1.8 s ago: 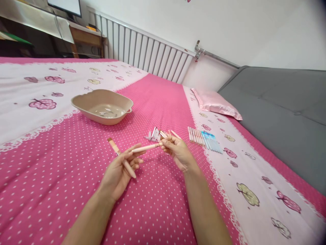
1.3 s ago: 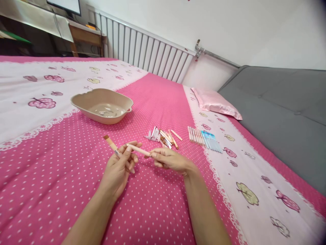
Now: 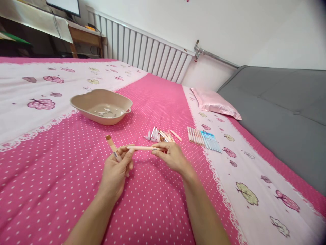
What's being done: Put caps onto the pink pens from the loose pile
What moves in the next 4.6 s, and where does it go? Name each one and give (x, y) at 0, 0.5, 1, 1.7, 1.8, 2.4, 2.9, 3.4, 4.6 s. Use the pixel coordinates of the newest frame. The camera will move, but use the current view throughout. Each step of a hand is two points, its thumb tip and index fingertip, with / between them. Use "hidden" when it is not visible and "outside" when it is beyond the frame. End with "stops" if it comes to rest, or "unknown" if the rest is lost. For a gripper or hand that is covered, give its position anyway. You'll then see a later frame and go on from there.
peach pen: (141, 148) (141, 148) (134, 151) (132, 149) (132, 148) (133, 149) (138, 153) hidden hidden
peach pen: (115, 151) (116, 151) (113, 151) (110, 152) (109, 152) (111, 152) (119, 152) (128, 153) (136, 150)
white pen refill: hidden hidden (151, 147) (156, 144) (173, 136) (175, 135) hidden hidden hidden
left hand: (136, 149)/(134, 149) (138, 151)/(135, 143) (129, 147)/(131, 155) (126, 146)/(127, 154) (125, 146)/(127, 153) (127, 147)/(128, 154) (134, 148)/(133, 157) (143, 155)/(140, 153) (132, 148)/(133, 144)
right hand: (151, 152)/(149, 149) (154, 151)/(150, 148) (156, 148)/(154, 144) (166, 144)/(165, 146) (179, 137)/(179, 140) (177, 141)/(178, 131) (148, 155)/(143, 150) unknown

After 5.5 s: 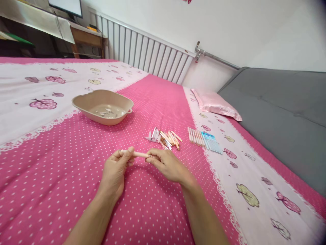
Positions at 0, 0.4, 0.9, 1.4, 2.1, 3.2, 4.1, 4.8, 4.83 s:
peach pen: (137, 154) (139, 149) (138, 153) (141, 150) (131, 149) (131, 149) (166, 135) hidden hidden
white pen refill: hidden hidden hidden hidden (149, 148) (177, 136) (172, 131) stops
left hand: (135, 148)/(133, 153) (137, 149)/(135, 138) (135, 148)/(133, 153) (140, 150)/(138, 143) (129, 146)/(128, 149) (130, 147)/(128, 148) (145, 153)/(140, 147) (146, 156)/(143, 154) (146, 156)/(143, 154)
right hand: (147, 158)/(152, 166) (150, 156)/(153, 162) (151, 156)/(149, 159) (154, 153)/(151, 157) (164, 147)/(160, 146) (182, 141)/(183, 131) (169, 140)/(167, 139) (189, 139)/(205, 141) (189, 139)/(205, 141)

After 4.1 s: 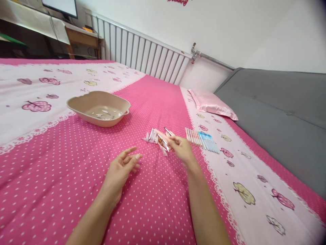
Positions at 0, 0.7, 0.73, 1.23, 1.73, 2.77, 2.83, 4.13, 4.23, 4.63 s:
bunch of pink pens: (193, 137) (193, 136) (193, 136) (191, 134) (190, 132) (116, 160) (118, 160) (132, 168) stops
pale pink pen: hidden hidden hidden hidden hidden hidden hidden (148, 149) (146, 150) (141, 153)
left hand: (142, 155)/(137, 148) (144, 158)/(141, 156) (144, 158)/(141, 156) (142, 158)/(140, 157) (142, 158)/(140, 158) (136, 153)/(134, 160) (136, 154)/(133, 160) (139, 157)/(137, 147) (141, 159)/(139, 149) (135, 153)/(133, 148)
right hand: (167, 141)/(165, 140) (187, 140)/(202, 141) (186, 139)/(203, 141) (191, 139)/(196, 140) (186, 132)/(187, 132) (126, 178)/(125, 172) (130, 171)/(131, 167) (156, 139)/(158, 142) (155, 140)/(156, 142) (154, 154)/(154, 152)

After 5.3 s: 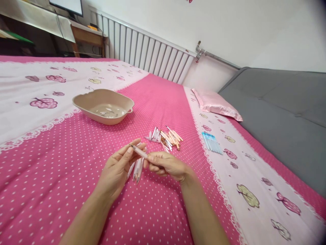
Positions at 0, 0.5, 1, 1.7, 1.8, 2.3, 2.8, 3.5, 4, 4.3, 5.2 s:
pale pink pen: (141, 153) (141, 152) (141, 153) (144, 152) (145, 152) (146, 153) (147, 151) (147, 152) (148, 154) (136, 154) (136, 151)
white pen refill: hidden hidden hidden hidden hidden hidden hidden hidden hidden (153, 149) (178, 136)
left hand: (135, 147)/(139, 141) (136, 147)/(139, 146) (136, 148)/(135, 150) (145, 155)/(141, 146) (145, 154)/(142, 149) (140, 151)/(139, 156) (144, 155)/(144, 150) (147, 158)/(144, 148) (141, 153)/(142, 160) (134, 147)/(136, 160) (133, 149)/(133, 161)
right hand: (148, 157)/(147, 168) (148, 157)/(151, 167) (145, 157)/(146, 164) (151, 154)/(147, 151) (152, 153)/(148, 151) (152, 153)/(149, 151) (155, 152)/(151, 149) (156, 152)/(153, 150) (155, 153)/(153, 151) (165, 146)/(161, 145) (182, 137)/(183, 134)

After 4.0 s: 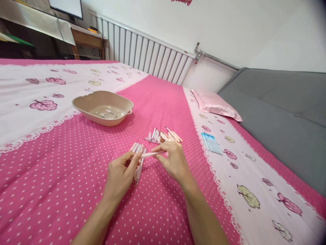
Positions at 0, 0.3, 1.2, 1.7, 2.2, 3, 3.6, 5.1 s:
pale pink pen: (147, 155) (135, 155) (135, 152) (147, 157) (178, 151) (177, 151) stops
white pen refill: hidden (152, 150) (178, 137) hidden hidden hidden hidden hidden
left hand: (140, 154)/(141, 161) (133, 149)/(135, 162) (132, 151)/(132, 162) (145, 157)/(145, 157) (142, 157)/(139, 155) (144, 167)/(137, 169) (140, 165)/(135, 168) (125, 145)/(142, 151)
right hand: (154, 154)/(152, 152) (164, 147)/(160, 146) (181, 138)/(182, 135) (155, 155)/(151, 150) (176, 135)/(176, 130) (179, 142)/(186, 131) (151, 153)/(147, 144) (161, 163)/(157, 158)

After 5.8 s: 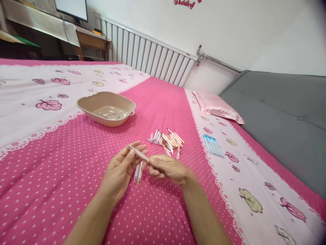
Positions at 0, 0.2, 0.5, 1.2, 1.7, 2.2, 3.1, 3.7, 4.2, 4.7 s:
pale pink pen: (141, 154) (141, 154) (141, 155) (147, 151) (149, 153) (151, 154) (151, 155) (146, 154) stops
left hand: (136, 149)/(139, 143) (137, 148)/(139, 147) (137, 148)/(138, 148) (142, 153)/(134, 145) (141, 153)/(143, 161) (150, 162)/(146, 151) (151, 162)/(147, 153) (140, 153)/(141, 164) (140, 153)/(140, 164) (140, 153)/(141, 159)
right hand: (149, 158)/(145, 170) (149, 159)/(149, 169) (147, 159)/(147, 167) (156, 152)/(153, 148) (158, 151)/(155, 148) (163, 149)/(160, 147) (163, 148)/(159, 147) (178, 139)/(174, 138) (175, 142)/(175, 145) unknown

